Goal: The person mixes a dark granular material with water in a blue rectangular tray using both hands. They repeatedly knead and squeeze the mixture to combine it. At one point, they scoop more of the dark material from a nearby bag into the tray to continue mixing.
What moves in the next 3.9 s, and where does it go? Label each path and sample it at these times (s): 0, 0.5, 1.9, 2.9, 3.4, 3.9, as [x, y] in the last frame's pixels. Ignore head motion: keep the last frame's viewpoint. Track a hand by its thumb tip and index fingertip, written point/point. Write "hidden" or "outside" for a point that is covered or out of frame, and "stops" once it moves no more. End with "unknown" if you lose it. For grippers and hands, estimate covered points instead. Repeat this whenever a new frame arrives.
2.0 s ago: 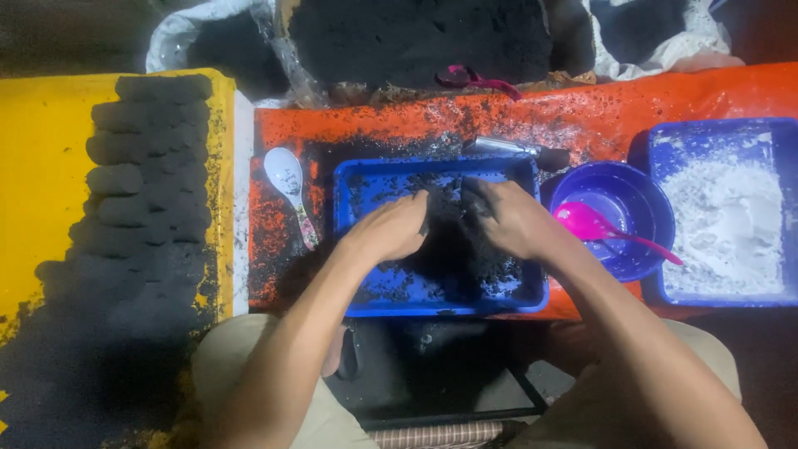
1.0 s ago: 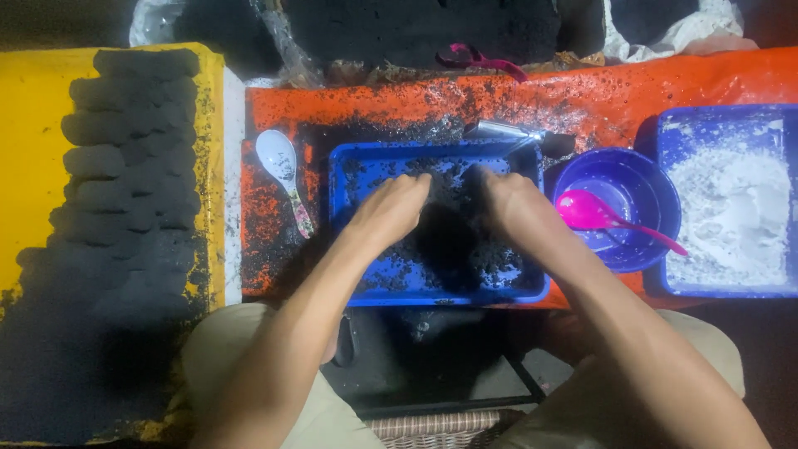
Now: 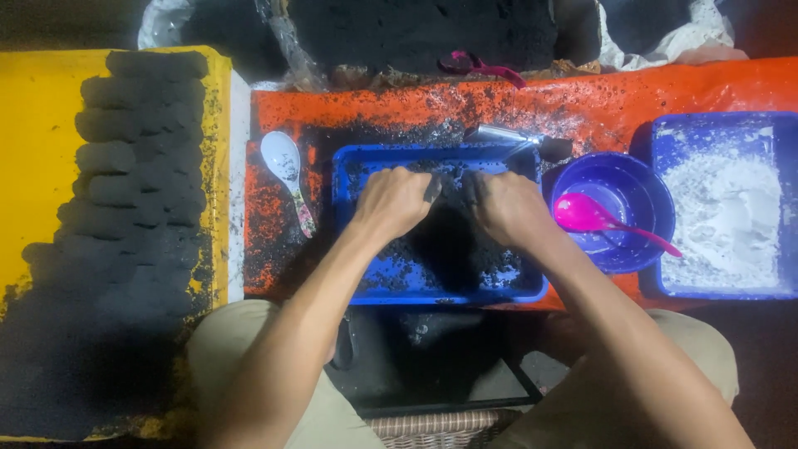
dark granular mixture: [451, 218] [437, 218] [447, 221] [434, 225] [447, 216] [452, 210]
left hand: [419, 198]/[424, 196] [408, 207]/[421, 181] [426, 240]/[405, 190] [434, 256]/[424, 203] [426, 225]/[439, 196] [413, 216]/[438, 187]
right hand: [480, 206]/[481, 199] [432, 250]/[417, 216] [467, 252]/[498, 218] [432, 269]/[428, 205] [472, 237]/[453, 184] [482, 213]/[468, 194]

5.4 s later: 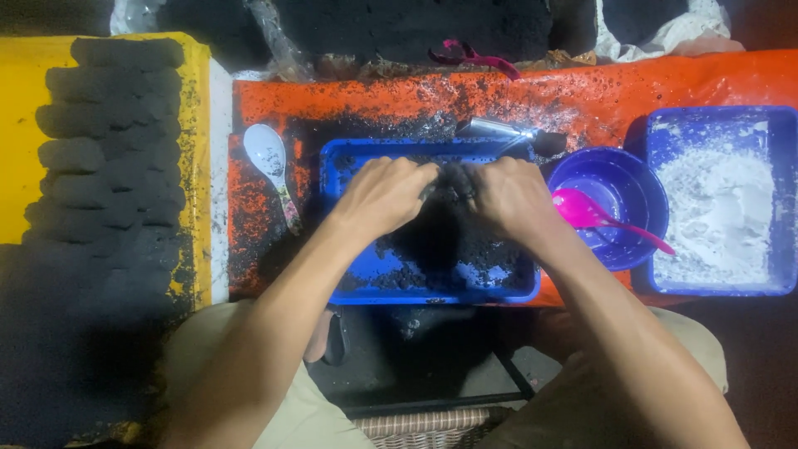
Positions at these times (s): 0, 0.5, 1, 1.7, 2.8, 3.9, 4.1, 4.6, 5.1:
dark granular mixture: [445, 210] [447, 214] [455, 213] [451, 223] [441, 220] [440, 228] [444, 222] [447, 229] [432, 223]
left hand: [410, 188]/[428, 183] [408, 200]/[426, 182] [437, 204]/[425, 213] [412, 202]/[424, 184] [397, 208]/[413, 173] [441, 279]/[431, 204] [429, 268]/[436, 218] [430, 272]/[434, 227] [415, 245]/[427, 212]
right hand: [452, 195]/[478, 194] [482, 185]/[472, 172] [477, 196]/[468, 168] [468, 175]/[465, 169] [471, 205]/[462, 178] [462, 208]/[455, 175] [458, 196]/[460, 177] [471, 221]/[469, 189] [446, 257]/[432, 204]

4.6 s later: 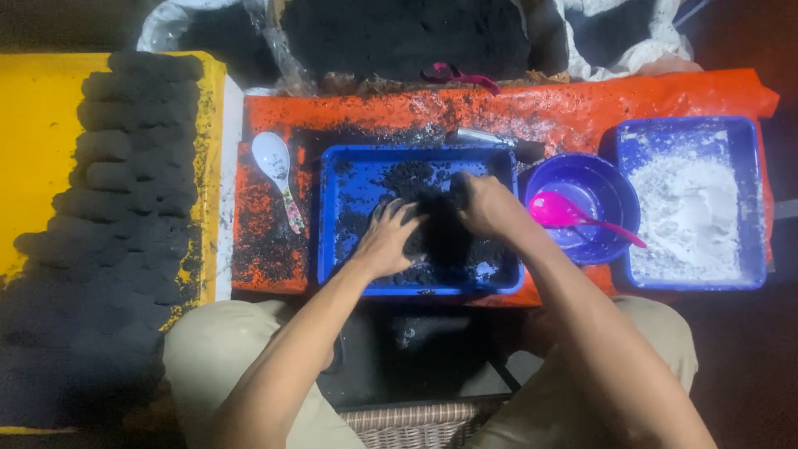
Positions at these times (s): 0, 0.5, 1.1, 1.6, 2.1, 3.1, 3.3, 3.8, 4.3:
dark granular mixture: [436, 222] [424, 221] [424, 213] [436, 212] [432, 204] stops
left hand: [421, 262]/[425, 221] [409, 242]/[420, 210] [396, 227]/[403, 198] [400, 204]/[416, 180] [390, 203]/[417, 169] [392, 200]/[412, 166] [392, 194]/[406, 159] [406, 191]/[412, 155] [395, 185]/[399, 175]
right hand: [458, 213]/[457, 186] [437, 252]/[424, 202] [448, 226]/[437, 183] [456, 186]/[462, 177] [462, 194]/[459, 166] [462, 173]/[455, 169] [461, 171]/[464, 168] [451, 183]/[447, 162] [460, 176]/[463, 178]

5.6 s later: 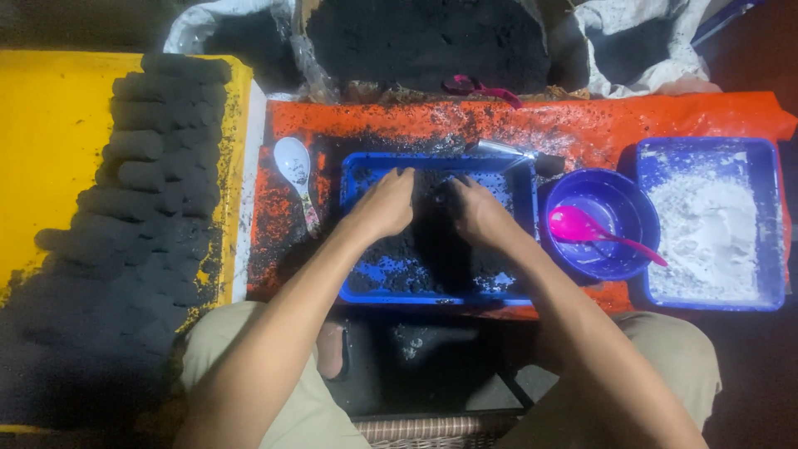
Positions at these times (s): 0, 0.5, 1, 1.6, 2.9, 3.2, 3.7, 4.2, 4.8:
dark granular mixture: [434, 222] [449, 222] [452, 220] [448, 219] [456, 222] [454, 220] [455, 222] [450, 220] [435, 227]
left hand: [399, 206]/[408, 175] [471, 271]/[435, 198] [449, 243]/[457, 222] [399, 223]/[413, 181] [427, 207]/[437, 189] [411, 216]/[424, 166] [428, 202]/[424, 205] [410, 210]/[432, 177] [423, 277]/[413, 199]
right hand: [451, 220]/[445, 178] [463, 198]/[462, 187] [472, 211]/[463, 175] [477, 198]/[469, 160] [486, 197]/[485, 194] [480, 181]/[489, 185] [480, 181]/[485, 190] [474, 211]/[468, 188] [448, 277]/[464, 201]

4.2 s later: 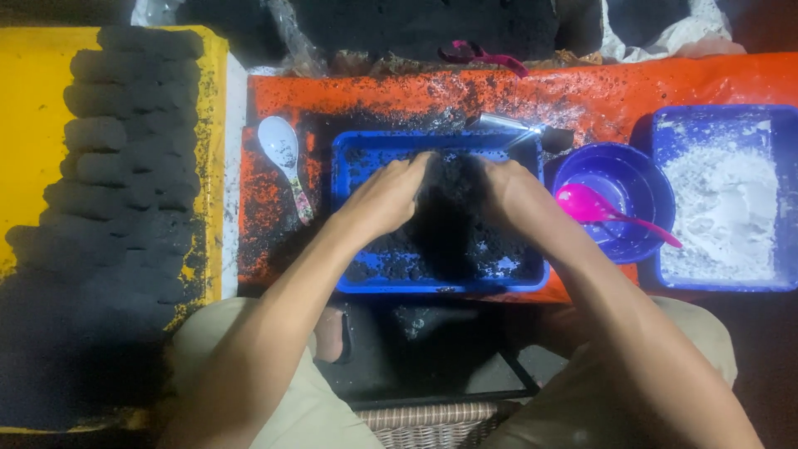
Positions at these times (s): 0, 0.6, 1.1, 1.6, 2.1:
dark granular mixture: [449, 207] [433, 215] [436, 217] [451, 206] [462, 216]
left hand: [405, 198]/[429, 160] [421, 268]/[409, 184] [410, 230]/[421, 209] [410, 219]/[416, 184] [432, 185]/[423, 147]
right hand: [475, 197]/[468, 171] [448, 267]/[464, 186] [457, 227]/[449, 202] [486, 213]/[479, 172] [506, 181]/[487, 139]

